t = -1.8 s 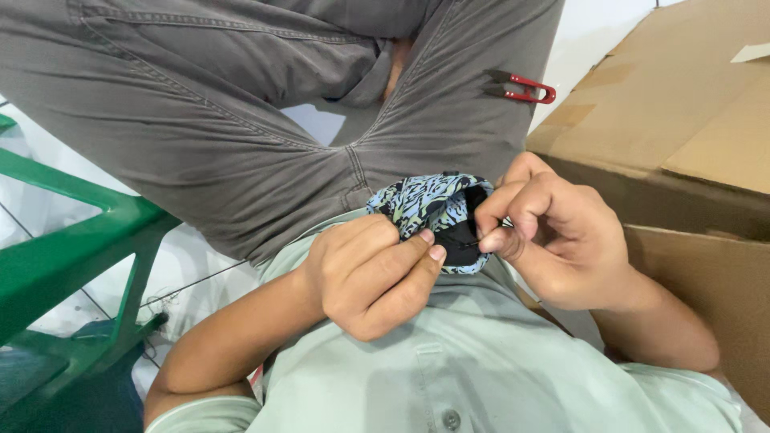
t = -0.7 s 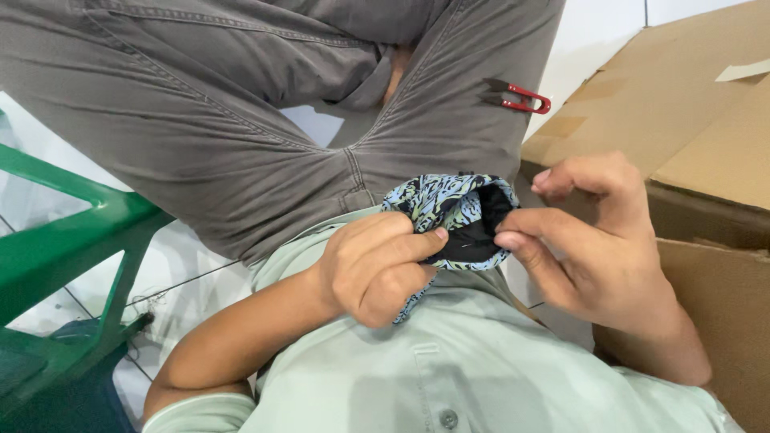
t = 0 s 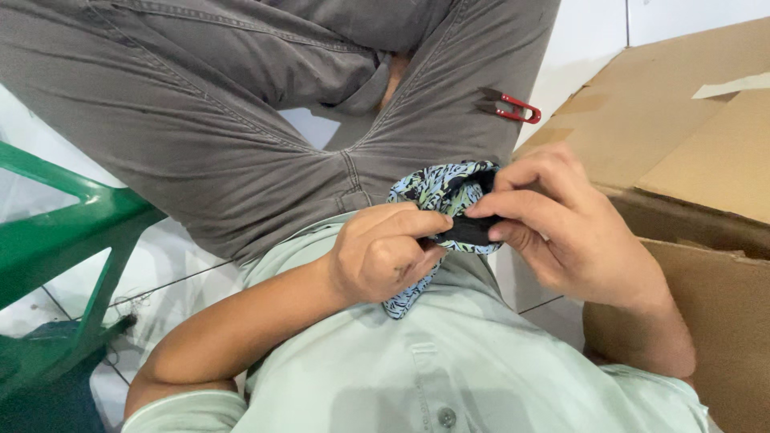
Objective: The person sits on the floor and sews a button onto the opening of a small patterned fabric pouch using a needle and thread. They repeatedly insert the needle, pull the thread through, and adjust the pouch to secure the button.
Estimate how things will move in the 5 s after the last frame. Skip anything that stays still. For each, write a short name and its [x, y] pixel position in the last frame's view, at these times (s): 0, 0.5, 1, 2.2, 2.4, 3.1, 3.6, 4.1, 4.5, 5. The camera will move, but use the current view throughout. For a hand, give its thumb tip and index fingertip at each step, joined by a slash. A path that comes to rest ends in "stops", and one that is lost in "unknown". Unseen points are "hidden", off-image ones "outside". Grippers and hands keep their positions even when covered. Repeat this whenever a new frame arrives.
blue patterned fabric pouch: [440, 210] [438, 206] [449, 207] [461, 192] [464, 194] [460, 196] [460, 194] [457, 189] stops
sewing needle with black thread: [462, 218] [467, 217] [482, 193] [570, 284] [573, 279] [637, 177] [497, 228] [495, 217] stops
left hand: [450, 246]/[411, 247] [448, 234]/[436, 236] [450, 228]/[437, 230] [464, 225]/[463, 222] [466, 225]/[465, 227] [458, 222]/[455, 235] [459, 219]/[456, 240] [452, 217]/[456, 232] stops
right hand: [488, 233]/[481, 210] [479, 223]/[479, 216] [483, 194]/[493, 187] [574, 270]/[570, 251] [585, 273]/[582, 266] [623, 171]/[631, 171] [513, 213]/[516, 205] [526, 209]/[517, 199] [514, 208]/[511, 191] [513, 218]/[506, 199]

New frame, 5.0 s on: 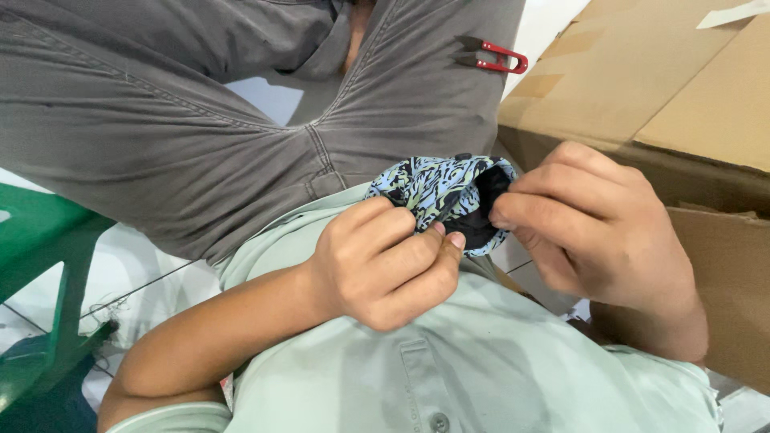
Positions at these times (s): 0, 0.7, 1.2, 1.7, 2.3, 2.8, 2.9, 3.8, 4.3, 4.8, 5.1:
blue patterned fabric pouch: [443, 198] [445, 207] [441, 208] [444, 208] [443, 207] [445, 207] [445, 204] [435, 193] [442, 202] [450, 193] [460, 215]
sewing needle with black thread: [491, 225] [484, 228] [477, 226] [479, 224] hidden hidden hidden [458, 205] [464, 221] [546, 163] [662, 139]
left hand: [447, 231]/[447, 251] [457, 243]/[455, 238] [449, 232]/[451, 232] [438, 237]/[417, 245] [436, 235]/[424, 234] [437, 233]/[429, 233] [436, 232]/[426, 233] [437, 226]/[425, 225] [446, 233]/[427, 227] [448, 235]/[457, 214] [446, 239]/[465, 226]
right hand: [516, 224]/[507, 207] [492, 219]/[502, 216] [488, 225]/[496, 214] [499, 222]/[513, 206] [499, 223]/[507, 204] [505, 235]/[495, 224] [497, 231]/[490, 220] [468, 213]/[471, 204] [473, 227]/[480, 213] [561, 154]/[541, 169] [707, 127]/[662, 145]

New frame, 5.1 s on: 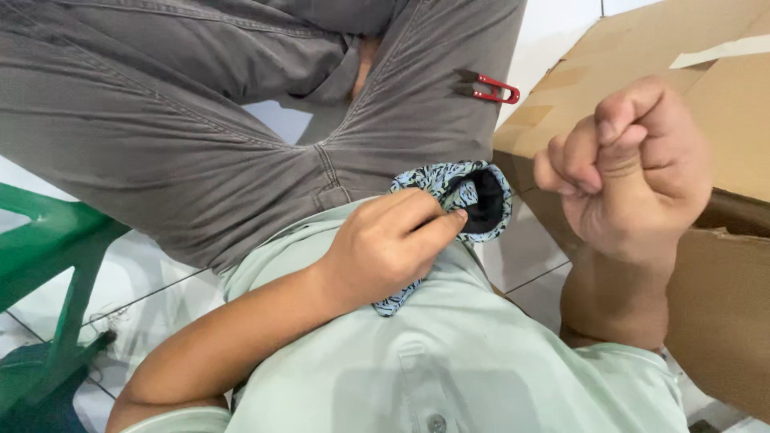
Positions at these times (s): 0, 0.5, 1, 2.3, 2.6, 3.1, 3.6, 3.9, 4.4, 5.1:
blue patterned fabric pouch: [451, 202] [452, 207] [444, 209] [400, 214] [404, 206] [397, 215] [398, 221] [396, 216] [395, 221] [361, 198]
sewing needle with black thread: [617, 130] [626, 80] [459, 8] hidden [391, 143] [400, 166] [399, 163] [392, 149] [404, 159] [298, 54]
red thread snips: [487, 88] [487, 88] hidden [541, 236] [519, 240] [480, 231] [472, 235] [472, 231] [481, 235] [486, 123]
left hand: [439, 225]/[456, 210] [445, 232]/[452, 225] [413, 254]/[452, 223] [370, 252]/[391, 207] [368, 255]/[393, 192] [380, 246]/[403, 186] [386, 251]/[408, 181] [386, 245]/[408, 179] [386, 244]/[408, 175] [291, 130]/[308, 9]
right hand: [649, 118]/[618, 135] [653, 58]/[611, 83] outside [537, 225]/[540, 181] [516, 253]/[514, 202] [479, 244]/[477, 206] [475, 255]/[464, 219] [480, 248]/[467, 217] [477, 241]/[470, 214] [544, 142]/[505, 61]

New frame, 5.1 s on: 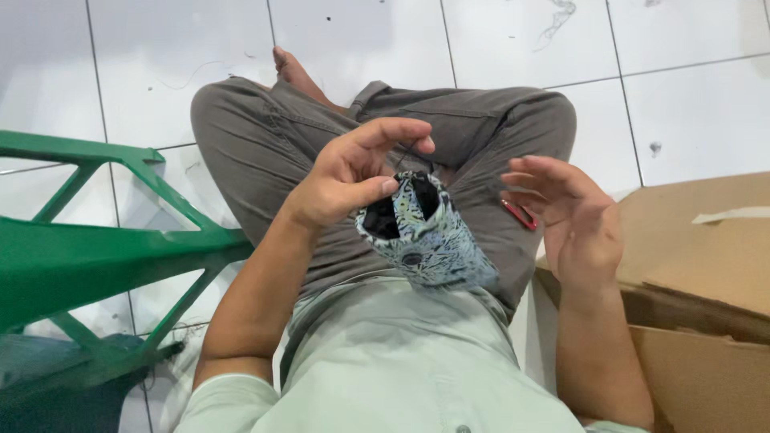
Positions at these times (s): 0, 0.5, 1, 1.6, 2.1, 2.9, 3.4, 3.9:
blue patterned fabric pouch: [423, 235] [467, 218] [458, 217] [462, 201] [482, 295] [438, 302] hidden hidden
sewing needle with black thread: [409, 149] [417, 134] [399, 131] [387, 120] [510, 156] hidden hidden hidden
left hand: [394, 186]/[419, 130] [444, 200]/[426, 116] [433, 181]/[409, 104] [430, 169]/[394, 85] [464, 263]/[499, 159] [423, 272]/[451, 237] unknown
right hand: [542, 215]/[522, 173] [518, 174]/[513, 166] [528, 181]/[517, 167] [579, 167]/[560, 145] [501, 169]/[521, 127] [529, 152]/[523, 149] [526, 137]/[527, 142] [507, 178]/[505, 179]

